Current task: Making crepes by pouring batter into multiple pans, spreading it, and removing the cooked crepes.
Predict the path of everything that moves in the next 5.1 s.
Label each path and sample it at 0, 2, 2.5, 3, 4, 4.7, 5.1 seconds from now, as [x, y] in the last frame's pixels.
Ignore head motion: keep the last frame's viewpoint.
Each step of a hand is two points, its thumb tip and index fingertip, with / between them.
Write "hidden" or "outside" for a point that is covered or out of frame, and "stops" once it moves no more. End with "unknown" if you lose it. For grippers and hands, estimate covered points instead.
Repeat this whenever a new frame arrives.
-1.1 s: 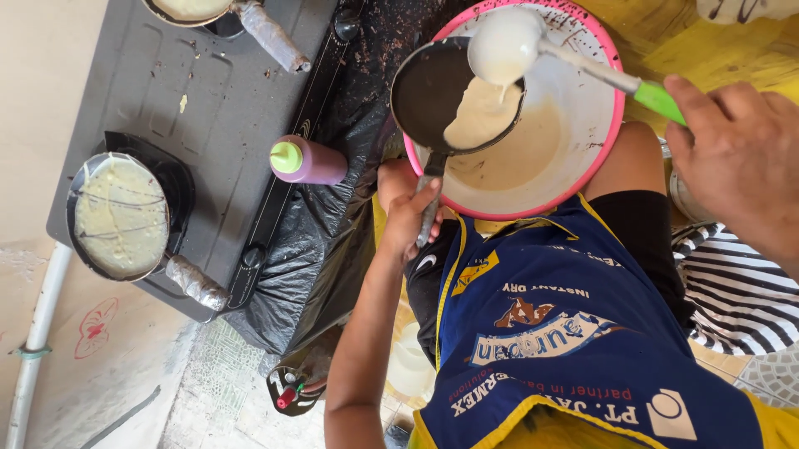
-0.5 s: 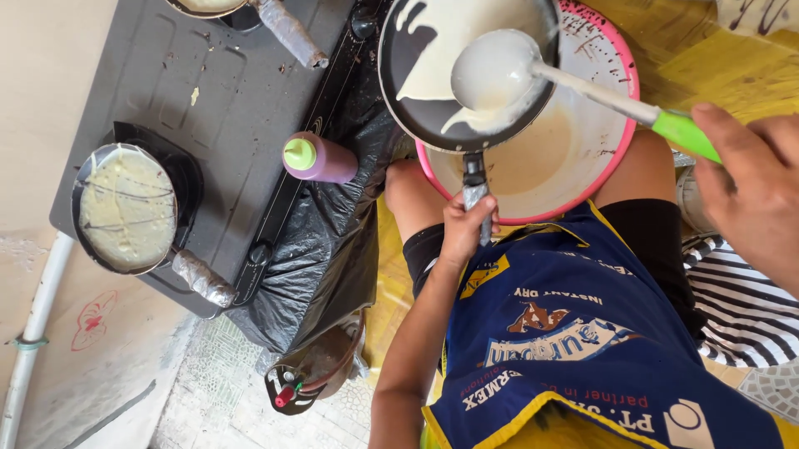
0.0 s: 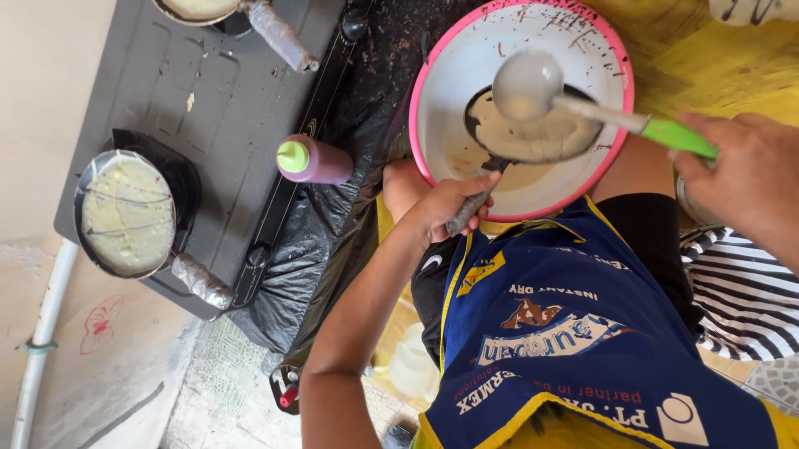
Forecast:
small black frying pan with wrapped handle: [533, 125] [588, 54] [551, 76] [515, 115] [548, 109] [539, 87] [528, 130]
ladle with green handle: [602, 115] outside [758, 9] [574, 171] stops
left hand: [494, 175]/[487, 204] [538, 208]/[532, 207] [503, 196]/[494, 212] [459, 205]/[445, 213] [471, 213]/[461, 213] [479, 201]/[462, 211] [499, 209]/[498, 224]
right hand: [684, 149]/[693, 111] outside [771, 71]/outside [593, 192]/[592, 196] [652, 156]/[627, 177] [673, 112]/[647, 131] [352, 49]/[350, 44]

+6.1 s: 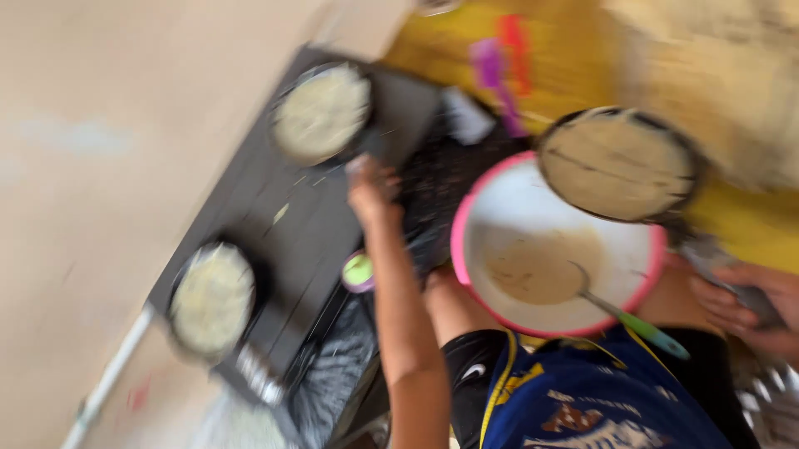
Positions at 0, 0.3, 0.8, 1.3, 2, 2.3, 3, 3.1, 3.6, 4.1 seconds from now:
small black frying pan with wrapped handle: [322, 115] [335, 127] stops
small black frying pan with wrapped handle: [618, 165] outside [636, 107] [472, 141] [241, 330] [504, 263] [612, 274] [605, 267] [243, 288] [401, 232]
purple squeeze bottle with green cap: [361, 272] [361, 272] [361, 272] [361, 272] [395, 260] [649, 283] [767, 302] [771, 332] [434, 248] hidden
left hand: [360, 163]/[369, 160] [451, 232]/[503, 246] [509, 305]/[538, 316] [586, 289]/[556, 260] [357, 420]/[366, 421] [499, 367]/[499, 385] [579, 360]/[567, 385] [571, 357]/[562, 382] [379, 387]/[386, 383] [452, 385]/[453, 381]
right hand: [725, 271]/[680, 265] outside outside [593, 227]/[590, 262] [385, 280]/[398, 239] [586, 292]/[624, 243] [708, 316]/[732, 280] [703, 328]/[729, 291] [431, 282]/[429, 242] [534, 307]/[530, 288]

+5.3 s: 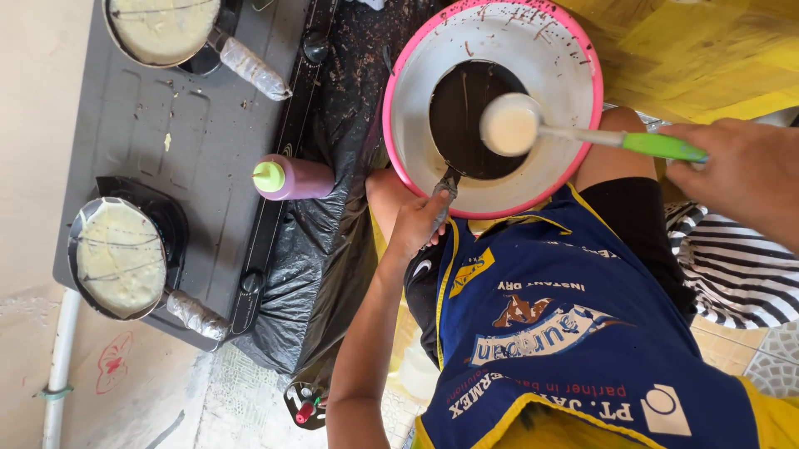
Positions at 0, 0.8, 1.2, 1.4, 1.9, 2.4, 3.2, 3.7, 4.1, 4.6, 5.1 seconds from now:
small black frying pan with wrapped handle: [481, 120] [444, 108] [461, 53] [506, 76] [539, 111] [559, 78] [569, 56] [573, 66] [573, 67] [698, 23] [467, 105]
ladle with green handle: [587, 136] [549, 61] [557, 98] [570, 88] [592, 92] [618, 25] [655, 6] outside [575, 151] [551, 177] [545, 166]
left hand: [442, 192]/[444, 218] [441, 211]/[461, 226] [473, 179]/[487, 198] [469, 166]/[484, 195] [492, 214]/[485, 229] [529, 227]/[523, 227] [502, 215]/[498, 214] [487, 211]/[484, 221] [441, 206]/[420, 219] [449, 208]/[436, 225] [470, 192]/[455, 199]
right hand: [678, 158]/[674, 129] [656, 115]/[649, 64] [685, 143]/[670, 105] [671, 133]/[666, 88] [681, 131]/[689, 95] [730, 92]/[719, 46] unknown

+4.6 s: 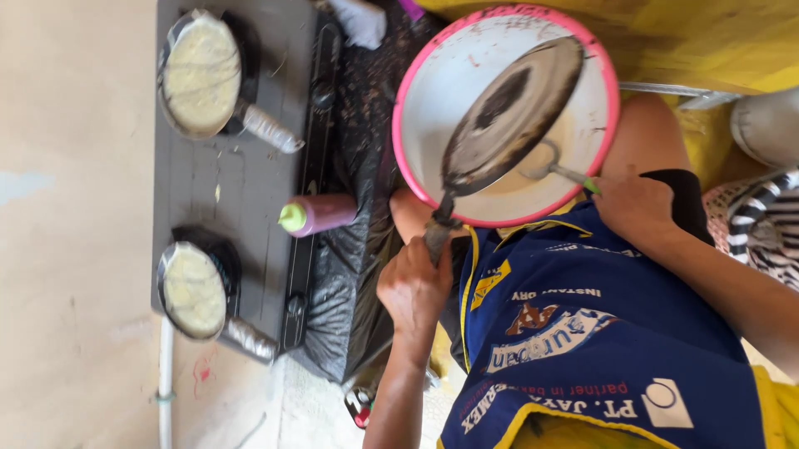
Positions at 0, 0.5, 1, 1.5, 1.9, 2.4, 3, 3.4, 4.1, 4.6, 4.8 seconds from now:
small black frying pan with wrapped handle: [513, 116] [443, 137] [403, 147] [70, 427] [72, 383] [163, 328] stops
small black frying pan with wrapped handle: [194, 289] [194, 289] [189, 291] [151, 262] [366, 92] [331, 130] [290, 173] [264, 201] [301, 246] [560, 139] [562, 136]
ladle with green handle: [572, 176] [556, 170] stops
purple squeeze bottle with green cap: [320, 213] [320, 213] [320, 213] [320, 213] [320, 213] [320, 213] [320, 213] [326, 201] [342, 169] [619, 134] [671, 173]
left hand: [438, 237]/[426, 255] [473, 210]/[464, 217] [409, 217]/[419, 201] [247, 308]/[265, 304] [228, 314]/[252, 302] [351, 298]/[389, 284] [395, 270]/[427, 257] [455, 260]/[404, 232] [391, 332]/[392, 327] [524, 251]/[528, 255] [533, 246]/[537, 254]
right hand: [598, 194]/[601, 185] [531, 230]/[519, 207] [226, 353]/[253, 337] [260, 311]/[244, 319] [502, 180]/[461, 171] outside outside [434, 234]/[424, 242] [338, 179]/[332, 138] [587, 160]/[621, 119] [622, 183]/[663, 140]

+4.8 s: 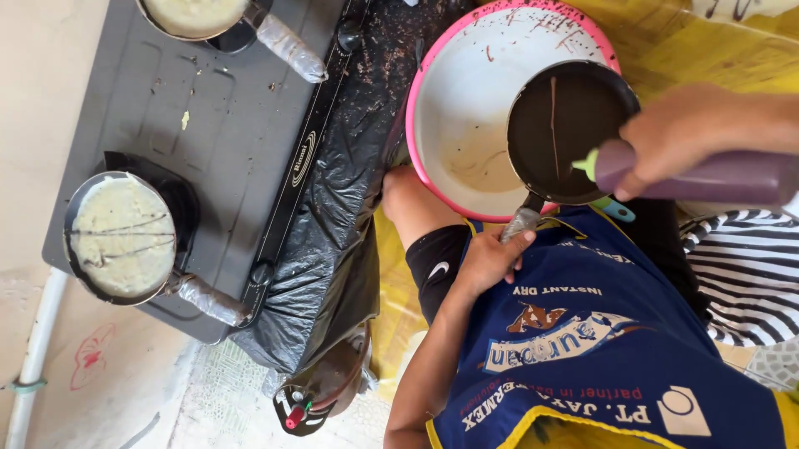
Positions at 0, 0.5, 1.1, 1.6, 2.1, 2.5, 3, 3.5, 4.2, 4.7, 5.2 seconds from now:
small black frying pan with wrapped handle: [573, 132] [520, 100] [213, 127] [467, 133] [466, 110] [493, 120] [454, 96] [472, 73] [535, 122] [558, 85] [586, 87]
ladle with green handle: [607, 206] [607, 206] [607, 206] [568, 200] [607, 138] [599, 132] [590, 70] [595, 67] [599, 97] [698, 38] [683, 28]
purple squeeze bottle with green cap: [693, 173] [674, 82] [463, 130] [318, 163] stops
left hand: [530, 235]/[526, 245] [484, 234]/[484, 241] [382, 316]/[376, 298] [464, 259]/[459, 275] [440, 214]/[421, 233] [450, 195]/[448, 219] [419, 189]/[434, 213] [482, 211]/[485, 213] [491, 174]/[477, 206] [497, 213]/[494, 221] [515, 219]/[510, 233]
right hand: [623, 185]/[661, 153] [616, 95]/[677, 40] [369, 174]/[357, 138] [583, 198]/[594, 198] [674, 150]/[673, 138] [689, 155]/[686, 126] [680, 112]/[680, 72] [706, 118]/[701, 77] [670, 137]/[689, 105] [763, 126]/[790, 87] [749, 114]/[769, 73]

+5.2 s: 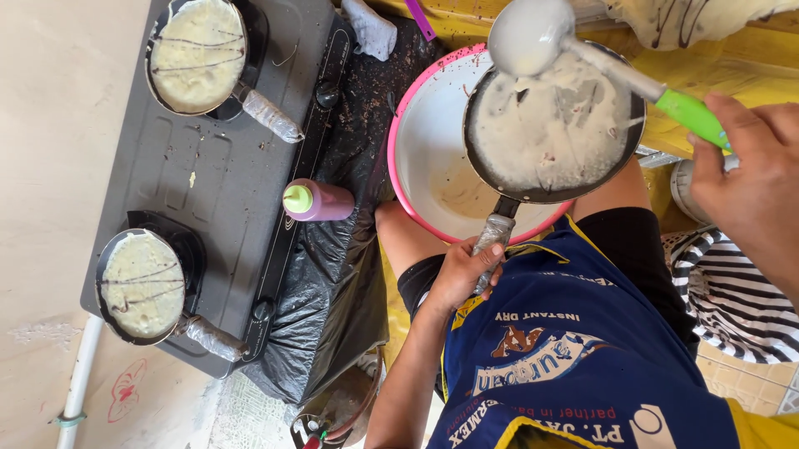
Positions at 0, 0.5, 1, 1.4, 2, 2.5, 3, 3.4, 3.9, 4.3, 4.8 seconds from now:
small black frying pan with wrapped handle: [197, 55] [197, 55] [197, 55] [197, 55] [197, 55] [197, 55] [197, 55] [197, 55] [116, 101] [106, 29] [543, 90]
small black frying pan with wrapped handle: [554, 121] [554, 127] [527, 128] [466, 133] [504, 140] [514, 143] [494, 131] [482, 150] [454, 157] [242, 63] [175, 50]
ladle with green handle: [618, 72] [630, 71] [636, 74] [583, 175] [558, 201] stops
left hand: [500, 245]/[500, 258] [497, 245]/[495, 259] [480, 245]/[480, 249] [442, 251]/[429, 265] [441, 243]/[427, 254] [445, 241]/[430, 249] [462, 244]/[448, 253] [479, 248]/[483, 254] [467, 246]/[470, 251] [318, 125]/[346, 144] [239, 98]/[259, 90]
right hand: [710, 137]/[719, 99] [720, 139]/[732, 106] [714, 140]/[733, 107] [630, 200]/[638, 192] [584, 220]/[587, 211] [656, 196]/[663, 220] [662, 186]/[660, 188] [456, 195]/[440, 173] [254, 99]/[265, 120] [339, 57]/[320, 74] [654, 190]/[650, 211]

